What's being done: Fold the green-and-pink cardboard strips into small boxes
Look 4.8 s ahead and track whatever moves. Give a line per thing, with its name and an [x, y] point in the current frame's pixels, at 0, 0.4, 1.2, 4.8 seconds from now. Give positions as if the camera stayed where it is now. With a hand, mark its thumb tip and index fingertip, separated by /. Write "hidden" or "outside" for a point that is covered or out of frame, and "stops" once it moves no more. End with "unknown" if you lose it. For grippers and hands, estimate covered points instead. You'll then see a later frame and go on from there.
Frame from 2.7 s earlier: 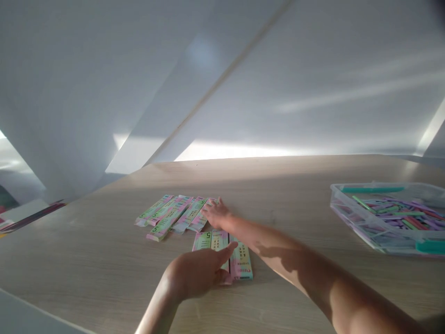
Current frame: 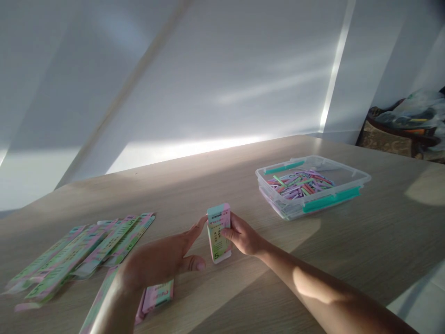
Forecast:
green-and-pink cardboard box: [220, 233] [219, 236] [218, 236] [224, 245]
left hand: [208, 262]/[208, 213] [211, 265]/[207, 217] [222, 272]/[217, 236] [205, 267]/[216, 230]
right hand: [220, 231]/[215, 220] [220, 235]/[214, 225] [217, 244]/[219, 213] [232, 230]/[221, 219]

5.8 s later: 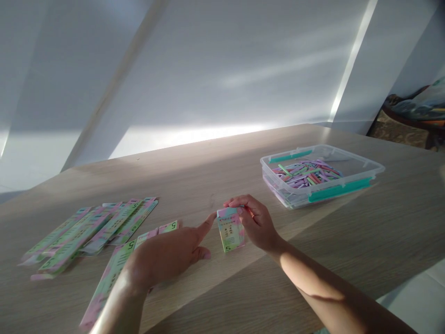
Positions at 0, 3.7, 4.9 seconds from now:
right hand: [239, 210]/[231, 208] [233, 214]/[234, 199] [242, 211]/[234, 215]

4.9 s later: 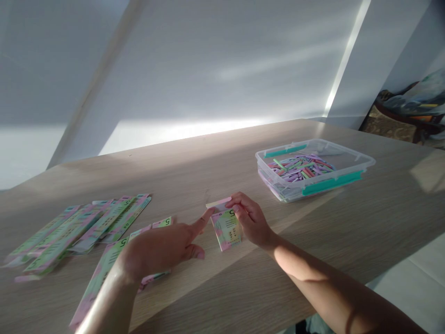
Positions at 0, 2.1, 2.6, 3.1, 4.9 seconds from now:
left hand: [204, 247]/[212, 213] [197, 246]/[212, 218] [197, 245]/[210, 218] [197, 248]/[211, 217] [201, 250]/[216, 224]
right hand: [236, 206]/[228, 210] [233, 209]/[226, 207] [233, 215]/[227, 210] stops

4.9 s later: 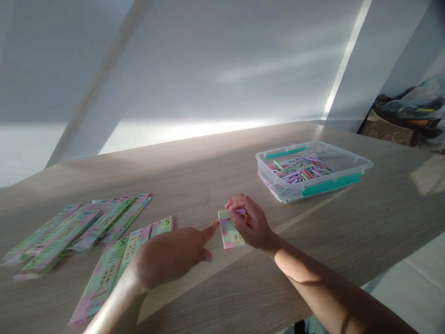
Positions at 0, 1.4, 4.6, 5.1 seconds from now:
green-and-pink cardboard box: [232, 229] [233, 229] [176, 244] [176, 244]
green-and-pink cardboard box: [129, 217] [129, 217] [134, 201] [213, 214]
right hand: [234, 215]/[231, 212] [234, 222]/[231, 219] [154, 200]/[153, 199] [219, 203]/[220, 207]

